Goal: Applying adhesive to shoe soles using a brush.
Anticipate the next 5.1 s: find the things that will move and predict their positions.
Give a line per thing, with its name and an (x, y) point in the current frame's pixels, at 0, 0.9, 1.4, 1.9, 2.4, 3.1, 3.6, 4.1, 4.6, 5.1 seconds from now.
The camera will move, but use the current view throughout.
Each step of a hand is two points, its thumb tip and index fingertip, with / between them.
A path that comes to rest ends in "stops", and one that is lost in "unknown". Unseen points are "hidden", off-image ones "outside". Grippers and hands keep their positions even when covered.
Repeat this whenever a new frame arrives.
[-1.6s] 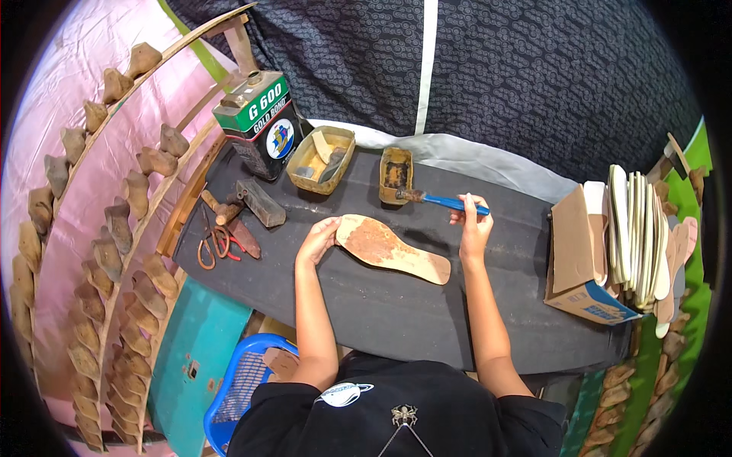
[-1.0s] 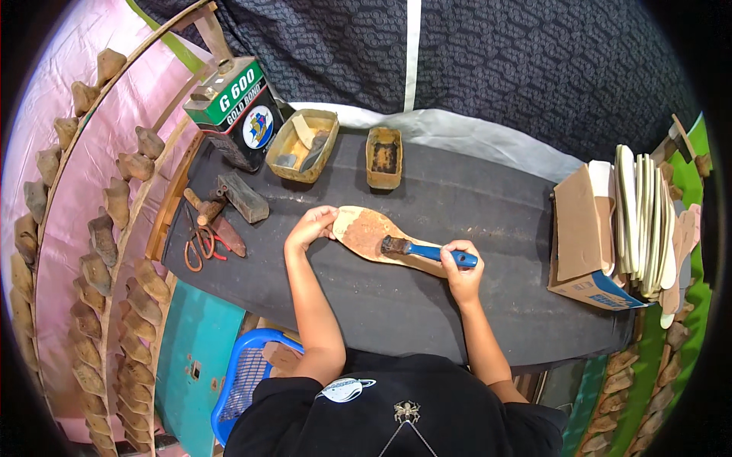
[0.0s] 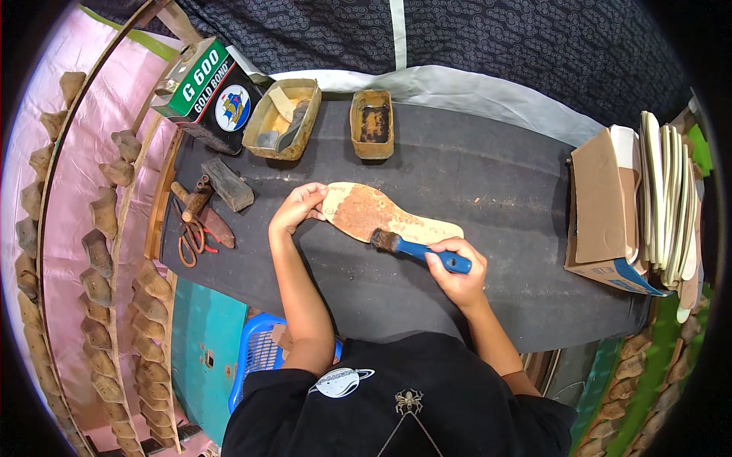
blue-handled glue brush: (420, 251) (455, 247) (438, 240) (454, 225) (434, 197) (393, 266) (389, 251) (414, 259) (438, 267) (429, 232)
tan shoe sole: (389, 221) (389, 222) (389, 222) (390, 220) (387, 222) (379, 232) stops
right hand: (429, 256)/(438, 250) (465, 236)/(470, 240) (453, 234)/(458, 234) (459, 215)/(468, 218) (451, 200)/(451, 188) (406, 291)/(400, 269) (410, 277)/(406, 259) (416, 276)/(421, 263) (438, 267)/(448, 260) (447, 236)/(449, 217)

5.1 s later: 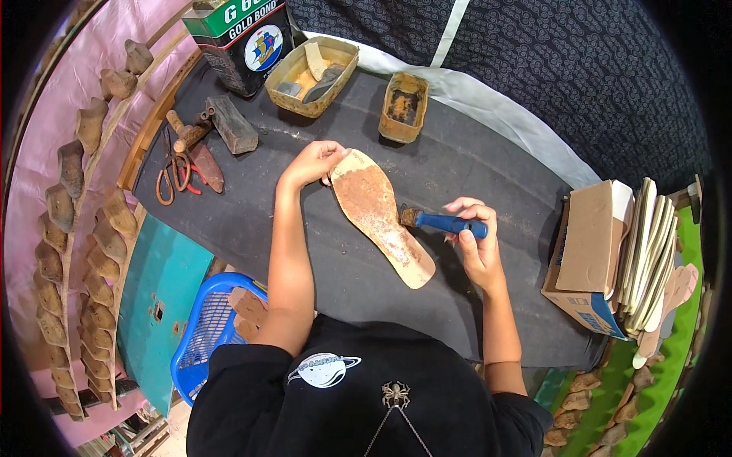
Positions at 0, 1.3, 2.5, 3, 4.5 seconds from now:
blue-handled glue brush: (443, 223) (445, 227) (451, 244) (458, 263) (425, 102)
right hand: (460, 231)/(465, 213) (473, 223)/(465, 210) (475, 238)/(469, 227) (476, 248)/(471, 238) (440, 97)/(445, 87)

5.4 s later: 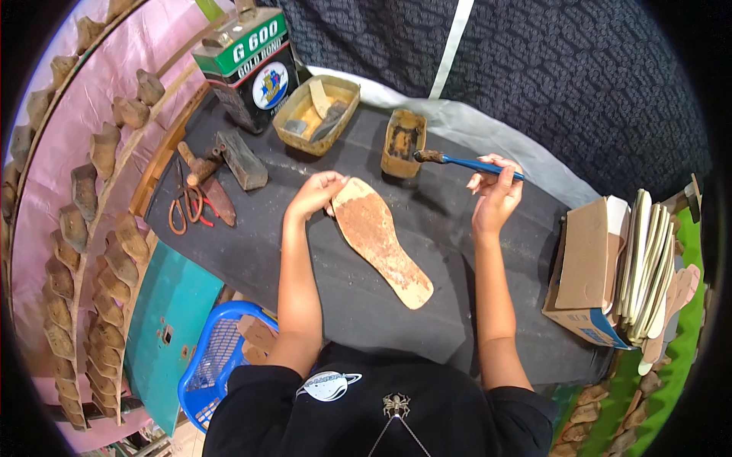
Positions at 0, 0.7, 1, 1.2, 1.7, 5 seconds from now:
blue-handled glue brush: (469, 163) (407, 300) (420, 323) (409, 309) (415, 317) (455, 309)
right hand: (512, 169)/(500, 164) (403, 338)/(413, 317) (408, 354)/(416, 333) (402, 349)/(411, 327) (407, 350)/(421, 336) (463, 314)/(464, 311)

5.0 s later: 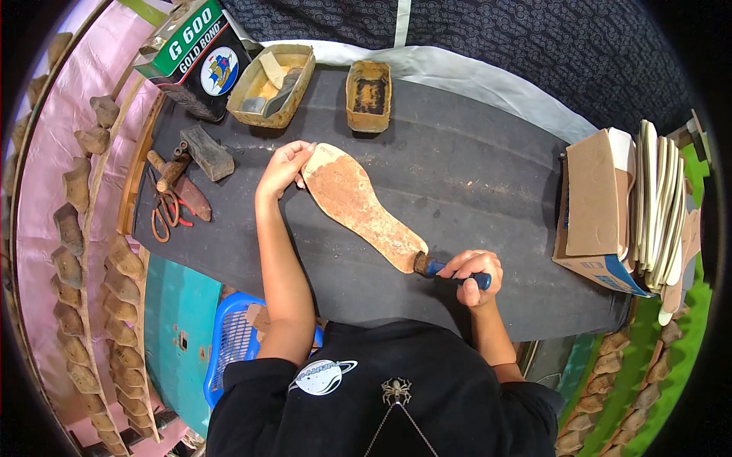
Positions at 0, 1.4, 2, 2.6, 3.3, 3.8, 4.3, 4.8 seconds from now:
blue-handled glue brush: (451, 272) (456, 263) (463, 265) (485, 216) (451, 263) (464, 243) (476, 220) (467, 217)
right hand: (460, 277)/(462, 272) (476, 266)/(471, 263) (484, 268)/(477, 265) (528, 235)/(527, 208) (450, 263)/(476, 267) (466, 238)/(495, 234) (481, 213)/(504, 210) (477, 205)/(501, 203)

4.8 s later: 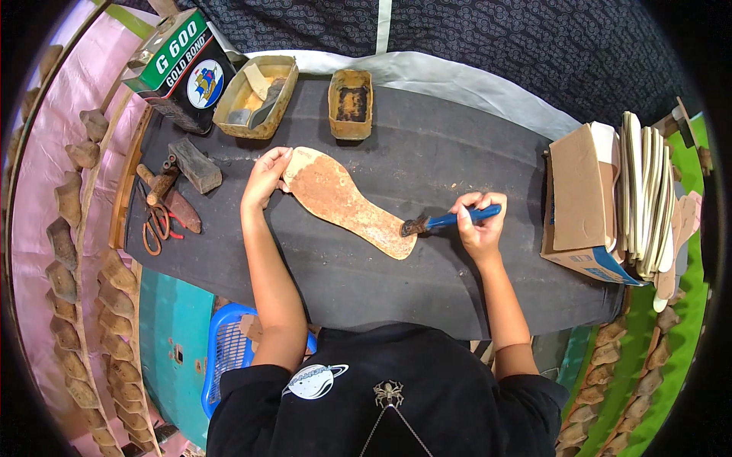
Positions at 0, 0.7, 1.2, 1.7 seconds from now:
blue-handled glue brush: (451, 218) (378, 106) (364, 104) (368, 106)
right hand: (460, 206)/(483, 203) (379, 116)/(402, 101) (370, 116)/(385, 97) (388, 127)/(405, 93)

